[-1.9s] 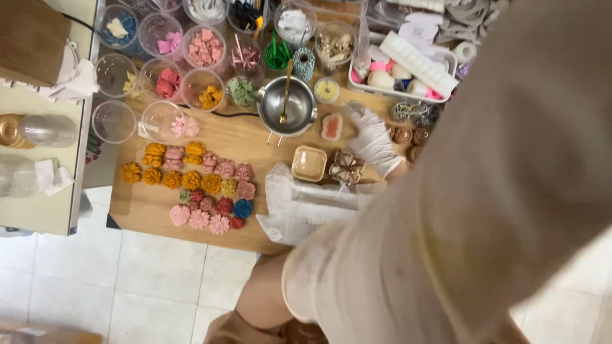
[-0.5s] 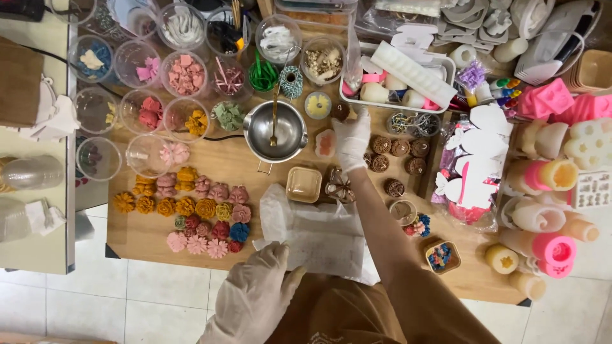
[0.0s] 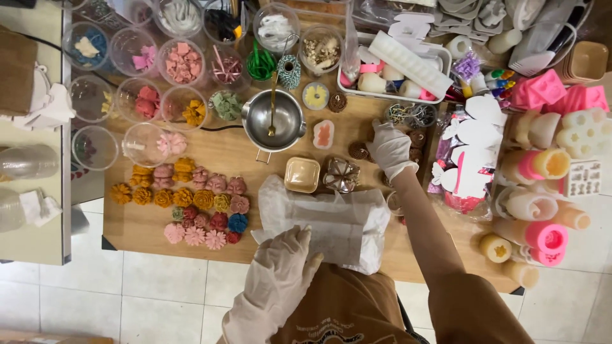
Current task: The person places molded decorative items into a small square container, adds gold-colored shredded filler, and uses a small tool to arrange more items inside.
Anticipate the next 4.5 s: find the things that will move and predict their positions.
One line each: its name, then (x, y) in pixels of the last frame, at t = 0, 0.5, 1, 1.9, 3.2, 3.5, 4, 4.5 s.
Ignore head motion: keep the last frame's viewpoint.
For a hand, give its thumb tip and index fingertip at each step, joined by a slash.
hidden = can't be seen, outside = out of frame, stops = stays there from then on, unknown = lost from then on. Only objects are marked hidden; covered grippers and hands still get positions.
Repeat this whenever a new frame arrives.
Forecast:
round brown mooncake candle: (380, 131) (349, 102) stops
round brown mooncake candle: (376, 155) (373, 151) (370, 147) (371, 112) (366, 107) stops
round brown mooncake candle: (392, 138) (392, 138) (392, 138) (392, 138) (392, 138) (390, 134) (357, 124) (356, 122)
left hand: (317, 256)/(304, 227) (303, 252)/(289, 225) (299, 253)/(289, 228) (314, 259)/(302, 237) (319, 206)/(311, 193) (319, 206)/(313, 193) (325, 215)/(320, 195) (331, 221)/(326, 204)
right hand: (368, 144)/(378, 126) (340, 109)/(365, 95) (357, 160)/(360, 136) (361, 119)/(383, 105) (345, 129)/(354, 109) (386, 134)/(406, 126) (349, 131)/(369, 120) (386, 176)/(400, 168)

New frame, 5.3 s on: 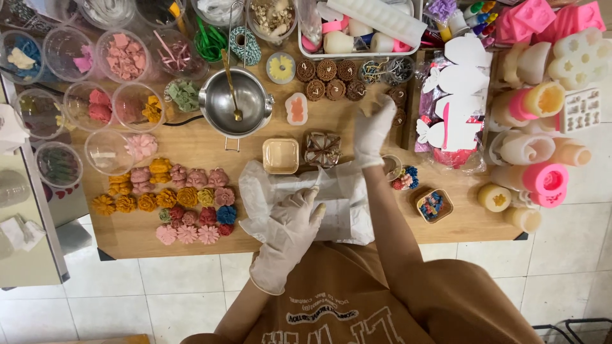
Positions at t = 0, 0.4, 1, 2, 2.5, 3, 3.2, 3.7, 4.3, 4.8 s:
small gift box tied with twine: (322, 149) (322, 149) (322, 149) (322, 149) (322, 149) (320, 145) (326, 147) (345, 135) (374, 128) (380, 129)
small white and orange mold: (296, 109) (296, 109) (296, 109) (288, 103) (286, 94) stops
round brown mooncake candle: (398, 116) (390, 109) (377, 97) (372, 93) stops
left hand: (320, 206)/(314, 189) (322, 205)/(317, 188) (321, 208)/(316, 188) (292, 197)/(281, 181) (296, 179)/(285, 156) (313, 145)/(310, 130) (314, 143)/(307, 145) (326, 121)/(322, 125) (347, 117)/(348, 116) (352, 128)/(349, 119)
right hand: (359, 104)/(380, 93) (400, 111)/(402, 105) (367, 100)/(385, 95) (290, 110)/(292, 86) (282, 104)/(290, 66) (344, 145)/(342, 140) (344, 143)/(345, 142) (372, 147)/(346, 150) (382, 149)/(362, 139) (383, 147)/(358, 144)

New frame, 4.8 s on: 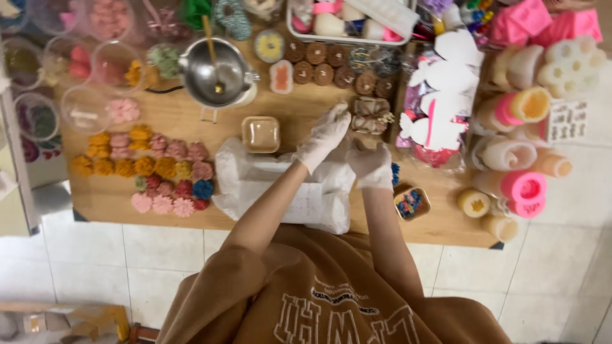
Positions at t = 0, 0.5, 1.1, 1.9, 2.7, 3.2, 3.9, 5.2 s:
square kraft paper container: hidden hidden (255, 181) (234, 195) (269, 207) (267, 218) (255, 221) (294, 187)
stack of square kraft containers: (260, 134) (262, 132) (263, 197) (438, 233) (461, 189) (453, 177) (451, 175) (480, 152)
kraft container of small blue and red flowers: (411, 204) (411, 204) (411, 204) (411, 204) (411, 204) (417, 193) (404, 189) (404, 189)
left hand: (346, 116)/(343, 107) (231, 157)/(229, 147) (263, 198)/(256, 154) (205, 187)/(229, 165) (258, 200)/(250, 183) (257, 210)/(247, 190) (232, 218)/(215, 200) (218, 229)/(215, 213)
right hand: (376, 138)/(351, 133) (270, 125)/(281, 113) (276, 193)/(288, 157) (413, 230)/(462, 216) (442, 176)/(490, 199) (431, 199)/(435, 193) (440, 204)/(454, 194) (241, 258)/(244, 232)

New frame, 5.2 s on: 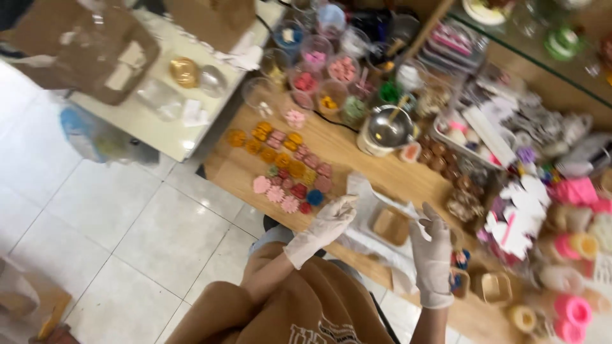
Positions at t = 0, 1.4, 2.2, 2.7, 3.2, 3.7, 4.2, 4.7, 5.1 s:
gold shredded paper filler bunch: hidden outside outside (279, 20) (370, 194) (414, 233) (420, 195) (439, 210) (431, 197)
left hand: (351, 213)/(354, 200) outside outside (290, 38)/(294, 28) (373, 205)/(384, 194) (407, 235)/(423, 230) (426, 207)/(430, 201) (423, 219)/(434, 204) (422, 199)/(426, 200)
right hand: (413, 224)/(425, 206) outside outside (283, 31)/(294, 6) (378, 214)/(397, 193) (452, 266)/(453, 246) (476, 242)/(477, 232) (522, 230)/(523, 218) (540, 227)/(546, 214)

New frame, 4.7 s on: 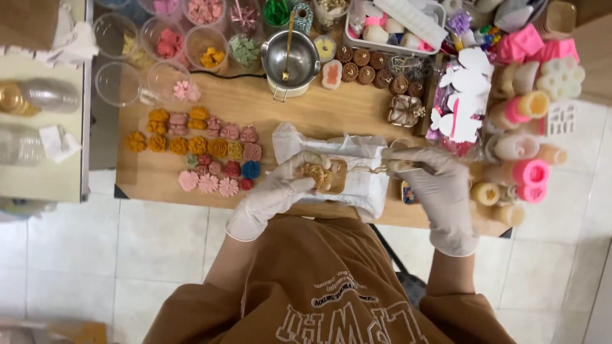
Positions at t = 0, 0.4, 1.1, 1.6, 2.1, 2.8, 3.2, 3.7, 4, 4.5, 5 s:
gold shredded paper filler bunch: (317, 174) (306, 163) (270, 151) (244, 144) (257, 157) (274, 160) (286, 169) (296, 172) (306, 172) (284, 165) (247, 140)
left hand: (311, 186)/(320, 163) (312, 159)/(318, 157) (271, 145)/(278, 141) (247, 145)/(254, 143) (261, 159)/(268, 157) (279, 163)/(287, 162) (289, 170)/(296, 170) (299, 178)/(305, 171) (315, 179)/(318, 171) (291, 163)/(295, 160) (245, 139)/(248, 137)
right hand: (394, 166)/(392, 152) (402, 162)/(402, 147) (488, 171)/(490, 164) (386, 179)/(388, 165) (324, 175)/(327, 163) (338, 179)/(343, 144) (347, 179)/(349, 171) (336, 181)/(340, 165) (325, 189)/(328, 177) (369, 183)/(373, 175) (422, 197)/(432, 198)

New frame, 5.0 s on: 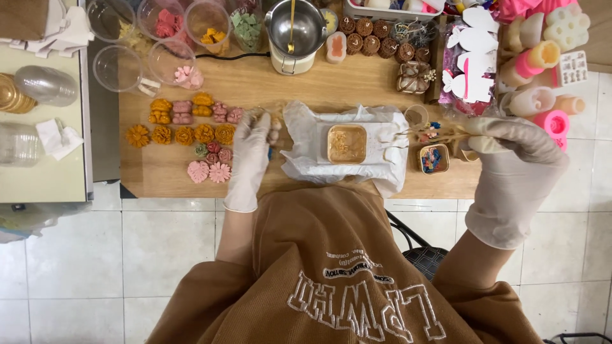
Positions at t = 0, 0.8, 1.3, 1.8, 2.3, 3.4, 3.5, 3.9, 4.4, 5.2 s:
gold shredded paper filler bunch: (268, 117) (275, 117) (291, 123) (294, 124) (337, 139) (311, 134) (306, 134) (272, 121) (268, 117) (279, 124)
left hand: (266, 115)/(269, 113) (270, 119)/(273, 117) (291, 125)/(295, 124) (298, 129)/(302, 126) (331, 142)/(328, 128) (317, 139)/(321, 135) (309, 136)/(314, 132) (274, 123)/(275, 121) (266, 120)/(266, 114) (280, 124)/(283, 121)
right hand: (474, 134)/(486, 133) (354, 151)/(352, 140) (348, 156)/(353, 134) (353, 160)/(354, 157) (354, 149)/(364, 107) (449, 125)/(454, 116) (464, 124)/(473, 118) (501, 139)/(509, 143) (431, 139)/(436, 137) (341, 155)/(337, 147)

